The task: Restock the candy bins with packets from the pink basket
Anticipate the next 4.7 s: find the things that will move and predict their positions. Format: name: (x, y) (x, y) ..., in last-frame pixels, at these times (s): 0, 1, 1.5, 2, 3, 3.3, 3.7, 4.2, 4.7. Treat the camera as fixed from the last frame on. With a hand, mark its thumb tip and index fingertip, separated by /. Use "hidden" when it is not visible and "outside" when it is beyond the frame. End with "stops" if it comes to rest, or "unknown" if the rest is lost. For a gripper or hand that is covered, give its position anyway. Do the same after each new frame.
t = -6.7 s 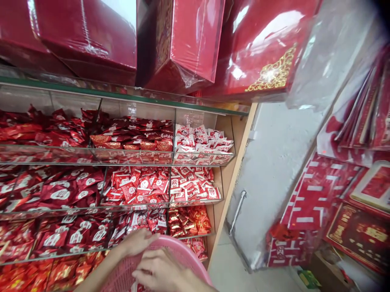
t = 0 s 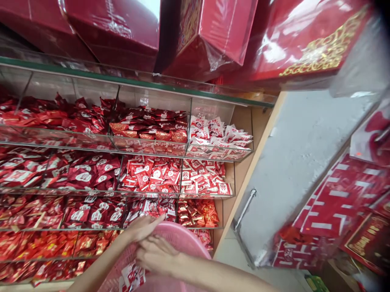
pink plastic basket: (161, 272) (164, 245) (166, 236) (167, 235) (164, 236) (163, 241) outside outside outside
red and white candy packet: hidden hidden hidden hidden (205, 114) (212, 113) (178, 202) (153, 284) (149, 280)
left hand: (165, 216)/(152, 236) (160, 216)/(154, 233) (154, 216)/(149, 232) (156, 216)/(150, 232) (155, 215)/(150, 230) (158, 214)/(151, 230) (160, 216)/(152, 231) stops
right hand: (133, 268)/(138, 263) (204, 152)/(197, 153) (205, 120)/(194, 116) (198, 125)/(196, 117) (205, 120)/(202, 110) (213, 120)/(208, 108) (181, 208)/(172, 191) outside/(151, 276) (154, 286)/(152, 269)

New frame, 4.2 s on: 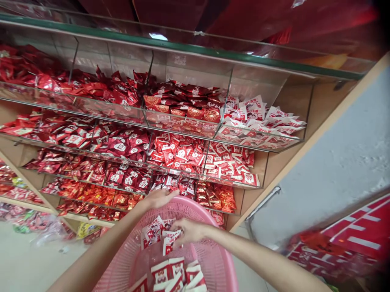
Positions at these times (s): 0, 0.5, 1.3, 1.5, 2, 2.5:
pink plastic basket: (169, 258) (168, 259) (172, 243) (178, 231) (181, 212) (185, 208)
right hand: (174, 250)/(170, 235) (172, 242)/(171, 230) (171, 223)/(172, 217) (170, 220)/(172, 219) (227, 133)/(221, 133) (252, 101)/(250, 104)

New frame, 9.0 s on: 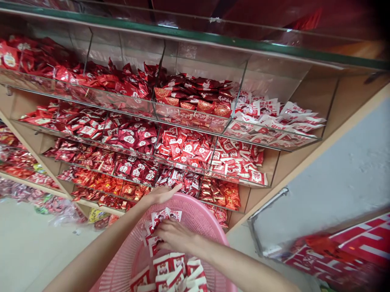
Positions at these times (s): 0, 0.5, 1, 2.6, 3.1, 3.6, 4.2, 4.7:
pink plastic basket: (168, 255) (169, 254) (169, 251) hidden hidden (185, 218) (173, 246) (172, 245)
red and white candy packet: (155, 244) (158, 235) (159, 213) hidden hidden (162, 211) stops
red and white candy packet: hidden hidden hidden hidden (271, 92) (259, 92) (183, 214) (181, 213)
left hand: (182, 184)/(174, 198) (183, 185)/(175, 197) (183, 184)/(176, 196) (179, 192)/(176, 197) unknown
right hand: (156, 247)/(155, 238) (157, 247)/(158, 229) (163, 215)/(160, 211) (180, 194)/(182, 197) (269, 90)/(262, 93) (275, 82)/(269, 88) (190, 203)/(192, 209) (185, 205)/(188, 209)

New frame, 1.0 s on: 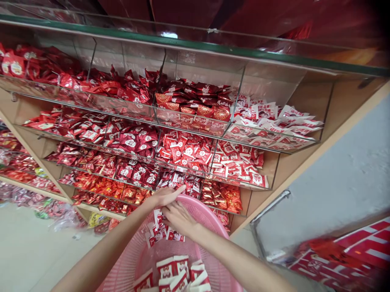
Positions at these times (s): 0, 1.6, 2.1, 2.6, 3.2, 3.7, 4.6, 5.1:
pink plastic basket: (171, 256) hidden hidden (186, 222) (174, 251) (173, 250) (177, 241) (182, 224)
red and white candy packet: hidden hidden (271, 95) (258, 96) (185, 218) (182, 217) (179, 216) (185, 207)
left hand: (184, 187)/(177, 199) (180, 196)/(177, 200) unknown
right hand: (164, 219)/(161, 214) (180, 198)/(183, 201) (266, 95)/(260, 98) (272, 87)/(266, 93) (191, 206)/(193, 213) (186, 208)/(189, 213) (185, 214)/(185, 211) (193, 208)/(188, 205)

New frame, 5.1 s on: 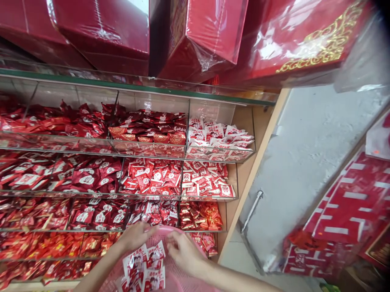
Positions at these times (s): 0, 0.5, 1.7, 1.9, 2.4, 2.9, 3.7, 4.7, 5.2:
pink plastic basket: (160, 269) (165, 253) (168, 243) (167, 242) (166, 240) (166, 240) (156, 290) outside outside
red and white candy packet: hidden hidden hidden hidden hidden (197, 123) (195, 144) (152, 278) (156, 278)
right hand: (169, 244)/(164, 241) (217, 126)/(207, 125) (223, 137)/(218, 138) (222, 133)/(214, 134) (194, 129)/(193, 129) (195, 124)/(195, 126) (200, 140)/(197, 144) (150, 267)/(149, 270) (159, 255)/(159, 257)

